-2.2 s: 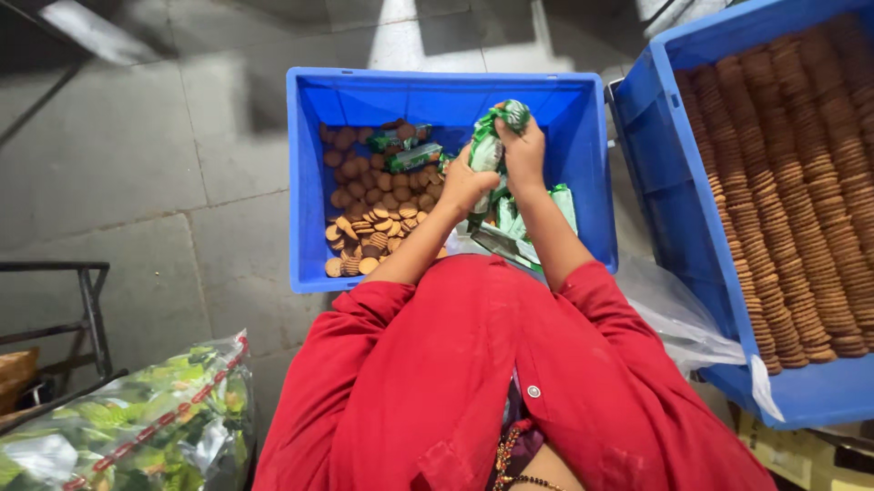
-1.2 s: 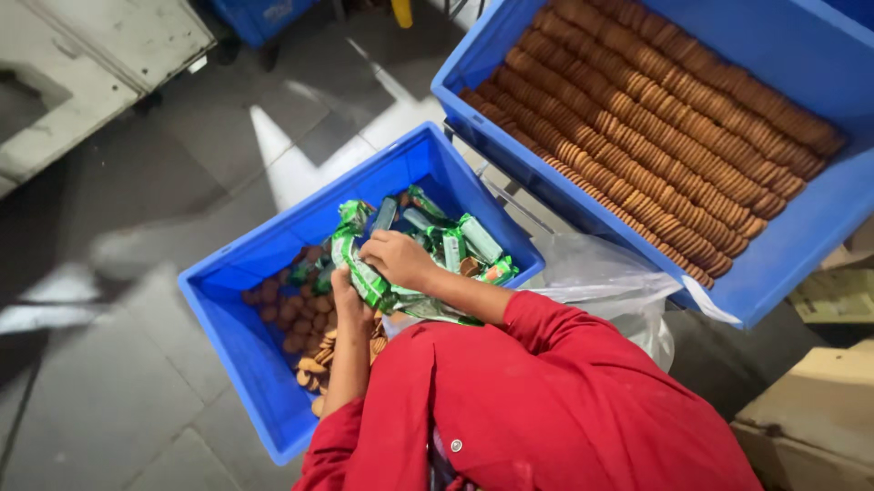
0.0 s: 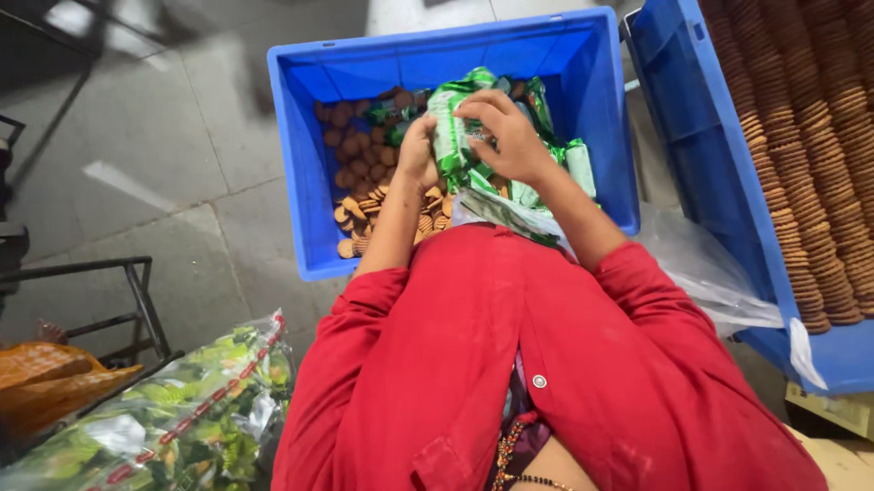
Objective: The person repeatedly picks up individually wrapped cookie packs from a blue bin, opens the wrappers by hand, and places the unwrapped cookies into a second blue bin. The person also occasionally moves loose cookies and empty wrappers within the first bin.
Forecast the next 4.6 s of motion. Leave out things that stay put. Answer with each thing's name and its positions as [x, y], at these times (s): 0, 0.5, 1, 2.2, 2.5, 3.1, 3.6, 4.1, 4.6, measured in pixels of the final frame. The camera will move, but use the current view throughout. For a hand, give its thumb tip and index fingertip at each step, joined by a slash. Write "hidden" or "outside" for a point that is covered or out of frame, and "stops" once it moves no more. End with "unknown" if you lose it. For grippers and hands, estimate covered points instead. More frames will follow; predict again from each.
green cookie pack wrapper: [453, 125] [431, 122] [437, 135] [497, 174] [484, 143] [444, 108] [465, 93] [450, 126] [483, 113]
stack of round brown cookies: hidden hidden hidden hidden hidden hidden hidden [468, 127] [519, 93]
long empty green wrapper strip: [508, 207] [485, 183] [476, 174] [541, 180] [546, 177] [553, 87] hidden hidden hidden
left hand: [430, 113]/[449, 106] [423, 103]/[430, 105] [435, 114]/[442, 121] [500, 150]/[494, 147] [453, 121]/[454, 126] [415, 88]/[420, 91] [452, 92]/[450, 97] [408, 99]/[402, 98] [345, 119]/[351, 112]
right hand: [473, 142]/[465, 118] [475, 152]/[472, 135] [468, 149]/[468, 140] [507, 142]/[504, 154] [546, 116]/[542, 145] [563, 23]/[566, 31] [465, 114]/[479, 97] [487, 128]/[497, 133] [566, 93]/[567, 108]

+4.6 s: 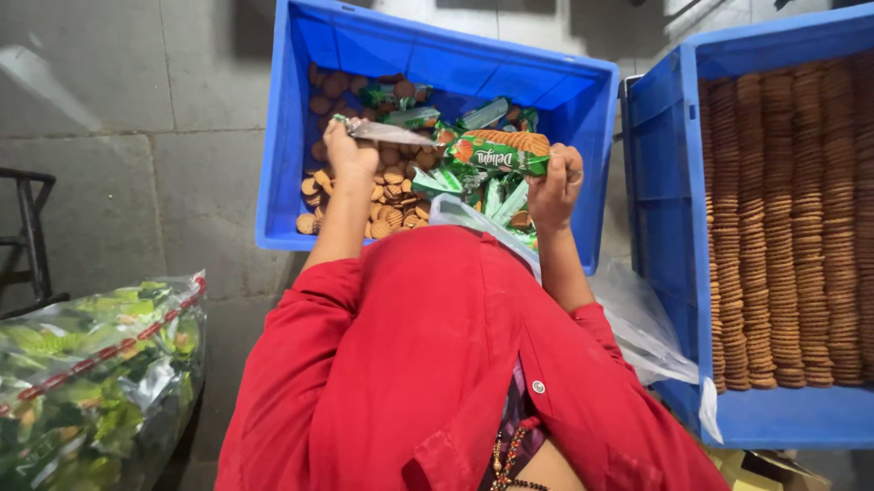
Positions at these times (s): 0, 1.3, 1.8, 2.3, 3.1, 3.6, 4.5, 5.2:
green cookie pack wrapper: [471, 149] [459, 107] [480, 120] [485, 117] [479, 132] [485, 131] [393, 186] [401, 210]
stack of round brown cookies: [508, 142] [464, 160] [472, 165] [481, 157] [464, 166] [476, 176] [786, 209] [705, 191]
left hand: [332, 110]/[341, 105] [458, 122]/[448, 101] [463, 114]/[480, 111] [468, 118]/[483, 105] [466, 131]/[476, 119] [463, 125]/[485, 131] [398, 197]/[393, 176] [398, 228]/[396, 214]
right hand: [552, 156]/[550, 170] [459, 207]/[471, 117] [470, 191]/[486, 108] [476, 187]/[494, 117] [471, 184]/[483, 130] [476, 204]/[481, 149] [746, 232]/[795, 186] [707, 224]/[696, 173]

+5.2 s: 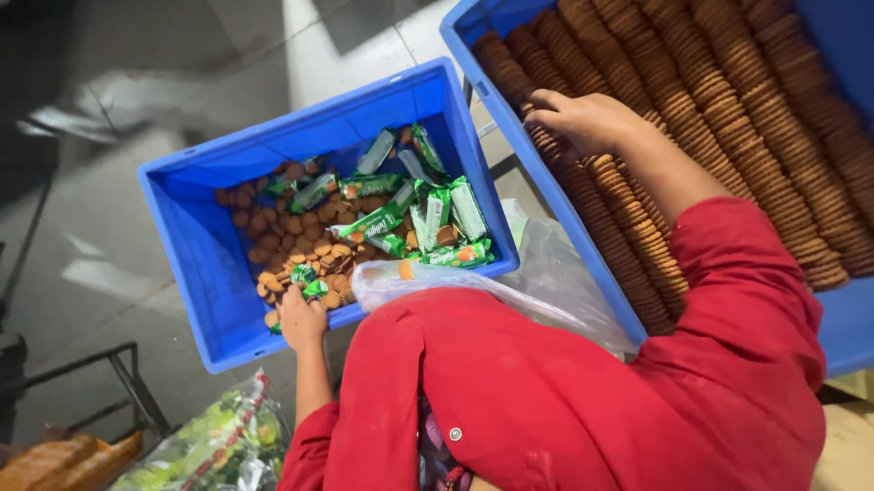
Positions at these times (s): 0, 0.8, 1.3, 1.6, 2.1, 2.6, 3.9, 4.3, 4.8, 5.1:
green cookie pack wrapper: [307, 282] [309, 288] [309, 291] [313, 288] [329, 278] [329, 280] [329, 285] [330, 292] [345, 277] [300, 259]
stack of round brown cookies: [549, 134] [550, 143] hidden hidden hidden [571, 131] [557, 132] [571, 129] hidden hidden
left hand: [312, 300]/[304, 288] [313, 302]/[303, 291] [316, 303]/[304, 292] [319, 299]/[312, 287] [333, 291]/[322, 278] [330, 293]/[319, 281] [327, 296]/[317, 286] [333, 298]/[323, 283] [345, 287]/[335, 263] [322, 270]/[309, 251]
right hand: [570, 164]/[527, 122] [554, 138]/[545, 86] [537, 108]/[533, 99] [561, 104]/[559, 110] [567, 71]/[575, 64] [577, 171]/[585, 117] [569, 147]/[574, 124] [577, 148]/[578, 116] [603, 119]/[598, 91] [464, 188]/[453, 181]

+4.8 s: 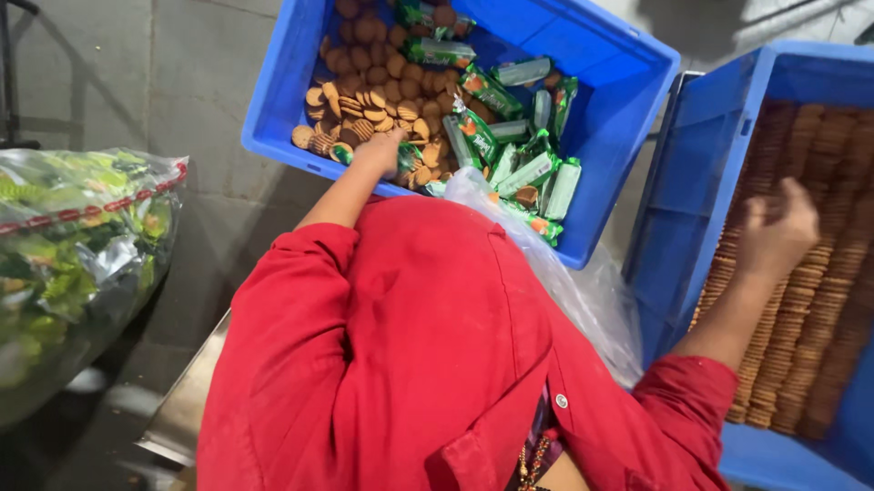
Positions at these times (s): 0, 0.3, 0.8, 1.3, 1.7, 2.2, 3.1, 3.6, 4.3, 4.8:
green cookie pack wrapper: [404, 154] [380, 103] [380, 115] [400, 127] stops
green cookie pack wrapper: [477, 134] [477, 134] [461, 147] [459, 132] [452, 120] [461, 136] [466, 165] [474, 151] [495, 115] [482, 135]
left hand: [393, 163]/[399, 134] [385, 130]/[389, 103] [371, 146]/[374, 107] [461, 153]/[452, 134] [464, 146]/[458, 110] [467, 151]/[469, 119] [465, 145]/[470, 137] [469, 141]/[469, 136] [501, 120]/[495, 83] [497, 109]/[498, 96]
right hand: [751, 204]/[774, 180] [602, 166]/[598, 153] [459, 176]/[477, 151] [461, 170]/[463, 161] [485, 139]/[501, 119] [468, 150]/[475, 147] [483, 150]/[486, 144] [477, 147]/[481, 138] [523, 118]/[518, 123] [526, 116]/[524, 115]

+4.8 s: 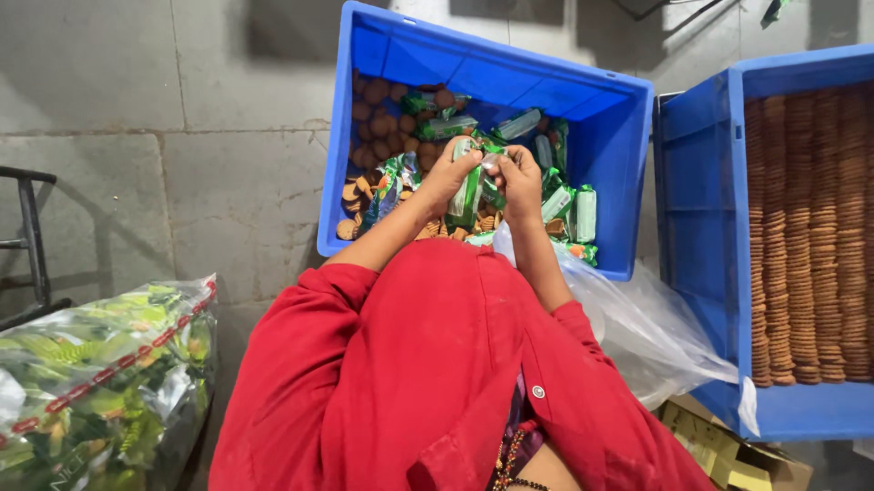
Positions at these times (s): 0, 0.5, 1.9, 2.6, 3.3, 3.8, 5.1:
green cookie pack wrapper: [467, 180] [464, 170] [477, 159] [487, 151] [482, 182] [470, 186] [426, 202]
stack of round brown cookies: hidden hidden [448, 161] [459, 168] [465, 181] [471, 210] [493, 204]
left hand: [475, 155]/[474, 144] [474, 156]/[462, 144] [435, 134]/[452, 135] [450, 138]/[455, 137] [459, 146]/[473, 134] [477, 205]/[475, 171] [487, 164]/[500, 193]
right hand: [503, 157]/[500, 156] [478, 164]/[477, 164] [502, 174]/[497, 183] [462, 203]/[469, 152] [465, 219]/[487, 152] [459, 232]/[479, 178] [481, 234]/[522, 171]

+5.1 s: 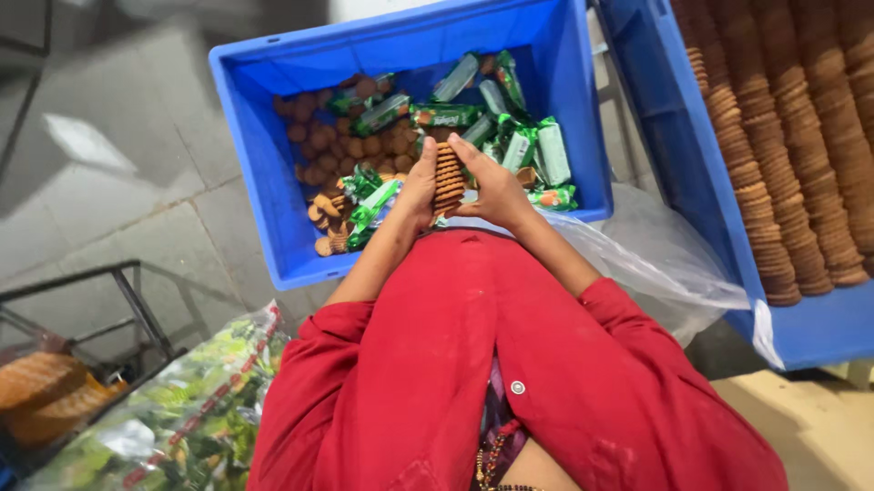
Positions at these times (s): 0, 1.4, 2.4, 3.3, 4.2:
green cookie pack wrapper: [374, 209] [392, 193] [378, 205] [388, 195] [370, 183]
stack of round brown cookies: [447, 177] [712, 110] [700, 112] hidden hidden
left hand: [426, 140]/[456, 158] [388, 218]/[381, 216] [386, 222]/[379, 224] [401, 222]/[397, 201] [357, 211]/[360, 201]
right hand: [445, 214]/[453, 137] [713, 151]/[719, 73] [693, 139]/[676, 80] [563, 90]/[556, 51] [470, 124]/[464, 104]

